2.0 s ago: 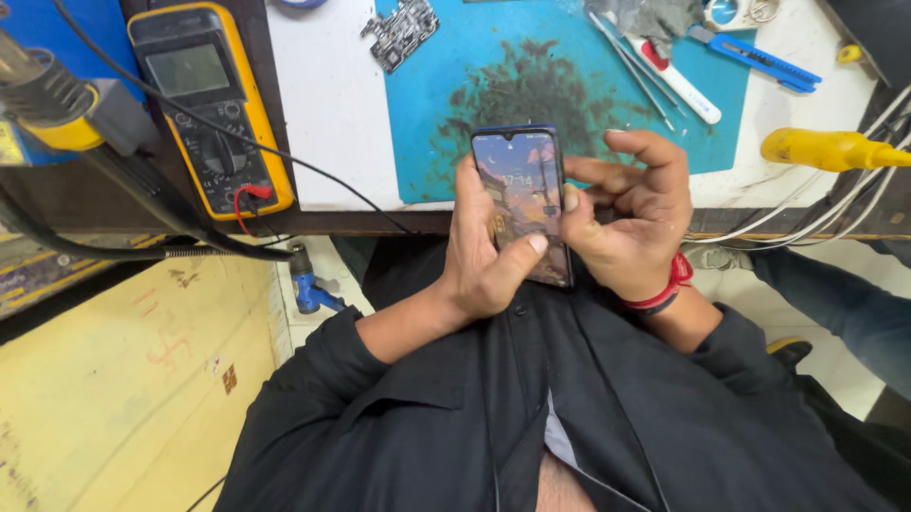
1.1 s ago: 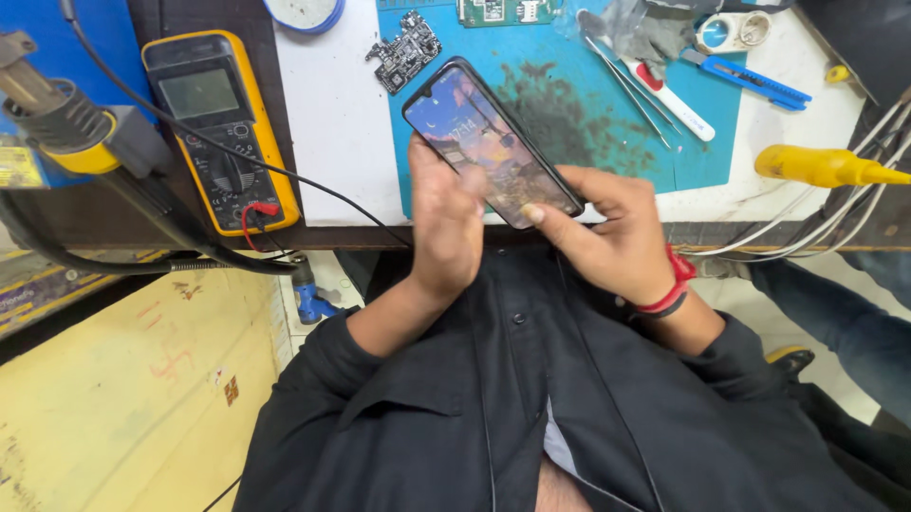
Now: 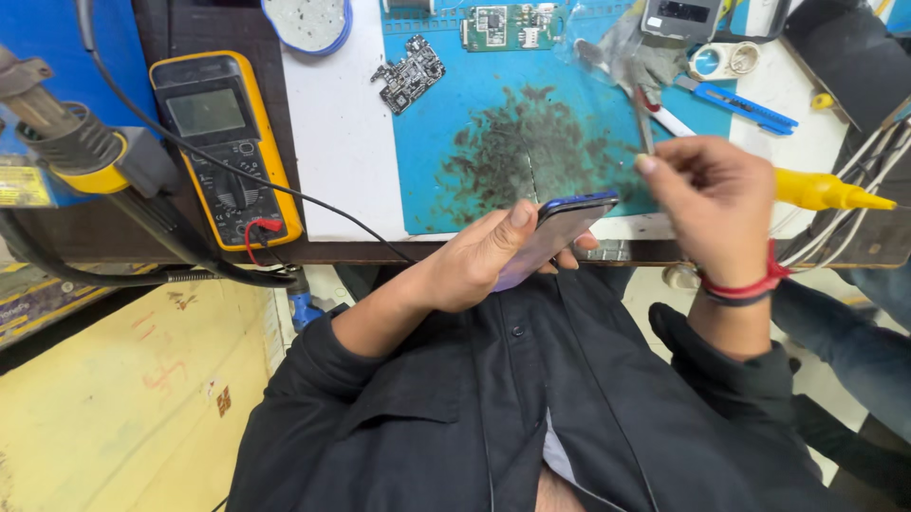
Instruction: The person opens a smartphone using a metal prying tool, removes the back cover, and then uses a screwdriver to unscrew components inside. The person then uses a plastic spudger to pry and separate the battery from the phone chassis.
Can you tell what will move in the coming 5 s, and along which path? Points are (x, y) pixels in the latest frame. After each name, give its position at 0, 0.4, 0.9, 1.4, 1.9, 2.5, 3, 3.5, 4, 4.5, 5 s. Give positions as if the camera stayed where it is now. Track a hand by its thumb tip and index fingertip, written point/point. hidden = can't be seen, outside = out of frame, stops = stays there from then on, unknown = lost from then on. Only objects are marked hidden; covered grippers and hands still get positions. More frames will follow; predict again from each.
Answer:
smartphone: (552, 239) (558, 248) (559, 249) (557, 253) (596, 250) (538, 239) (515, 233) (520, 268) (525, 291) (527, 284) (568, 213)
metal tweezers: (641, 114) (746, 229) (740, 222) (728, 232) (738, 151) (705, 129) (582, 44) (530, 76) stops
left hand: (521, 206)/(589, 237) (533, 213)/(589, 253) (537, 214)/(589, 260) (542, 207)/(580, 272) (573, 234)/(577, 274) (508, 192)/(581, 214) (539, 238)/(546, 165) (547, 258)/(567, 221) (556, 294)/(571, 243) (534, 243)/(562, 226) (548, 226)/(570, 150)
right hand: (639, 155)/(649, 155) (636, 222)/(664, 196) (636, 225)/(681, 199) (613, 221)/(644, 195) (620, 222)/(635, 195) (662, 128)/(663, 114) (597, 153)/(632, 106) (562, 243)/(596, 199) (577, 272)/(595, 245) (541, 314)/(525, 303) (569, 232)/(555, 194)

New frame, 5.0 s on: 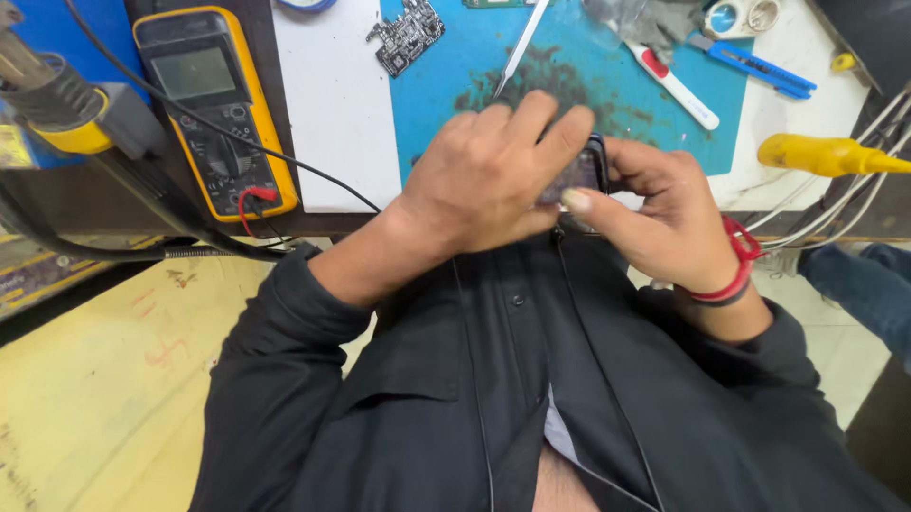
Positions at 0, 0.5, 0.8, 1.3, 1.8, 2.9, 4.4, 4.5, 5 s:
smartphone: (572, 182) (533, 137) (511, 141) (511, 150) (535, 174) (571, 218) (546, 207) (546, 207) (470, 132)
blue phone back cover: hidden hidden hidden (523, 141) hidden hidden (566, 209) (566, 209) (483, 121)
left hand: (551, 197)/(575, 115) (537, 164)/(518, 95) (541, 187)/(467, 64) (543, 199)/(473, 73) (555, 236)/(492, 84) (556, 256)/(541, 138) (538, 252)/(559, 152) (541, 250)/(560, 148) (507, 176)/(451, 78)
right hand: (573, 200)/(559, 162) (564, 205)/(589, 163) (574, 216)/(583, 163) (579, 219)/(579, 187) (593, 162)/(601, 98) (633, 227)/(630, 159) (608, 75)/(578, 118) (611, 73)/(580, 116) (533, 194)/(529, 121)

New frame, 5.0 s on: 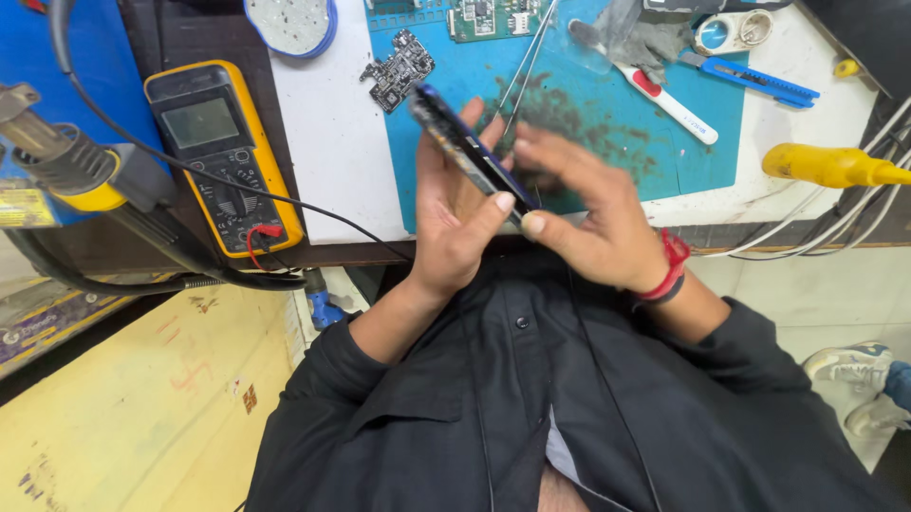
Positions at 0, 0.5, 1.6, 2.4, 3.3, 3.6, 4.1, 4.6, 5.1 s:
smartphone: (467, 159) (454, 165) (444, 189) (438, 185) (443, 190) (439, 181) (442, 193) (467, 238) (462, 206)
blue phone back cover: (480, 148) (469, 146) (457, 153) (461, 153) (451, 162) (448, 156) (450, 171) (472, 237) (466, 203)
left hand: (507, 200)/(447, 106) (476, 185)/(427, 100) (409, 148)/(391, 94) (417, 132)/(393, 95) (402, 174)/(398, 99) (392, 163)/(406, 102) (348, 156)/(400, 80) (382, 186)/(479, 129) (413, 180)/(481, 134)
right hand: (532, 219)/(525, 147) (522, 213)/(509, 164) (510, 219)/(498, 168) (519, 209)/(500, 166) (476, 246)/(485, 167) (465, 233)/(463, 156) (468, 258)/(463, 190) (503, 168)/(489, 146) (499, 122)/(489, 111)

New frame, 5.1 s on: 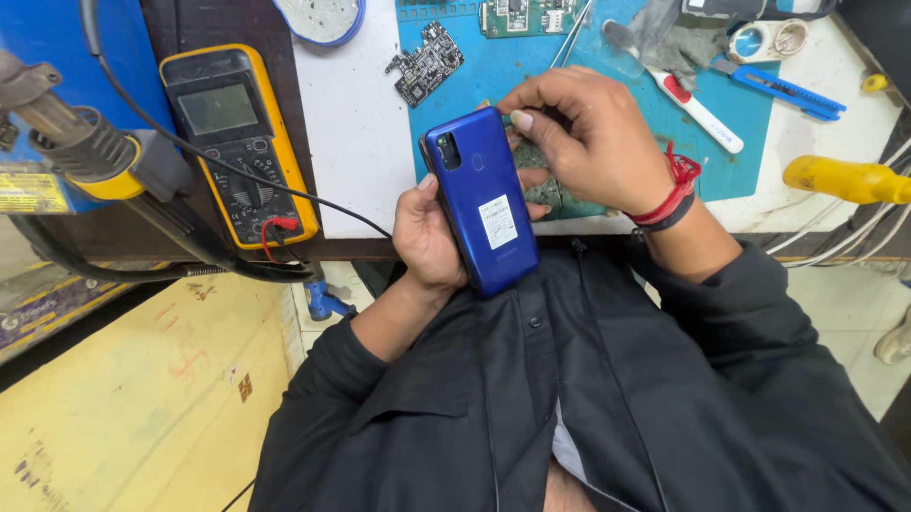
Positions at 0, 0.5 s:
smartphone: (478, 203) (459, 193)
blue phone back cover: (483, 201) (496, 183)
metal tweezers: (572, 36) (535, 98)
left hand: (431, 175)/(500, 131) (472, 177)/(462, 99)
right hand: (522, 120)/(512, 108) (557, 82)/(548, 65)

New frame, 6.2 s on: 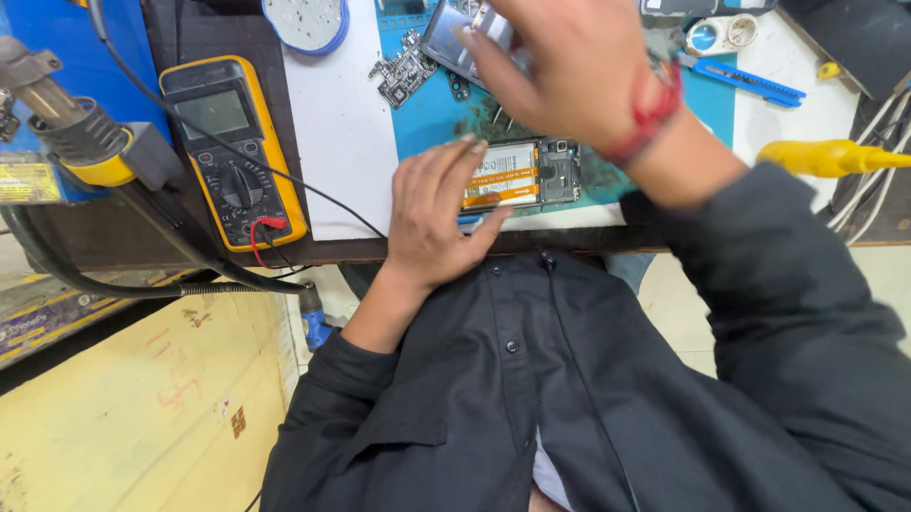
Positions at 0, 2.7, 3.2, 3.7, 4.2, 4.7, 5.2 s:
blue phone back cover: (470, 43) (526, 80) stops
red precision screwdriver: hidden hidden hidden (661, 34) (654, 103) (632, 139) (607, 150)
left hand: (507, 207)/(478, 146) (521, 192)/(499, 144) (521, 189)/(500, 144) (547, 101)/(531, 56) (558, 71)/(592, 74) (539, 216)/(518, 127) (544, 216)/(512, 118)

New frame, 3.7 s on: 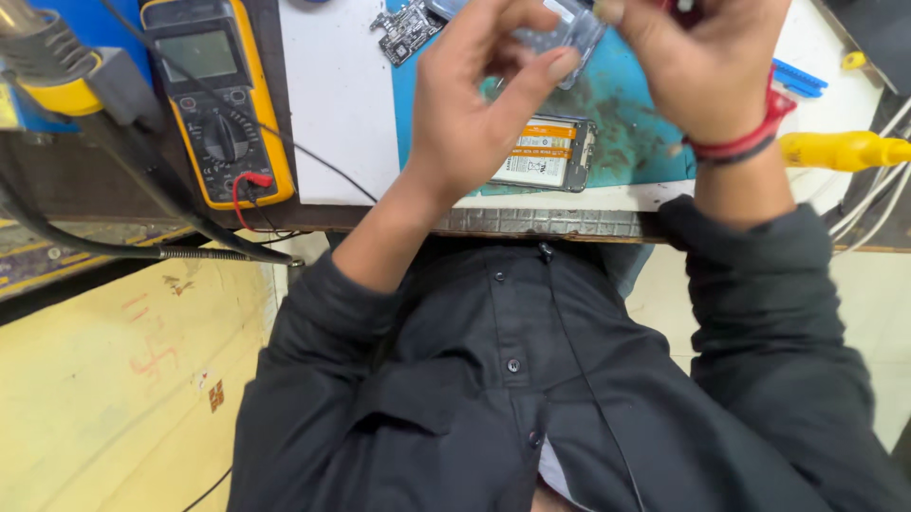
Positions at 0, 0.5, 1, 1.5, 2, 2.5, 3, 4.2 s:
smartphone: (520, 152) (520, 152) (513, 151) (516, 152) (519, 155) (493, 145) stops
red precision screwdriver: (683, 7) (670, 80) (643, 120) (617, 128) (609, 106) (572, 90) (578, 89) (581, 96)
left hand: (558, 68)/(545, 18) (572, 39)/(607, 45) (539, 199)/(524, 101) (544, 198)/(519, 90) (545, 203)/(533, 102) (551, 193)/(529, 106) (559, 182)/(535, 100) (563, 184)/(535, 107)
right hand: (619, 29)/(625, 19) (693, 92)/(695, 76) (644, 128)/(707, 96) (594, 130)/(636, 113) (618, 103)/(633, 72) (587, 87)/(590, 53) (582, 90)/(591, 59) (595, 95)/(595, 59)

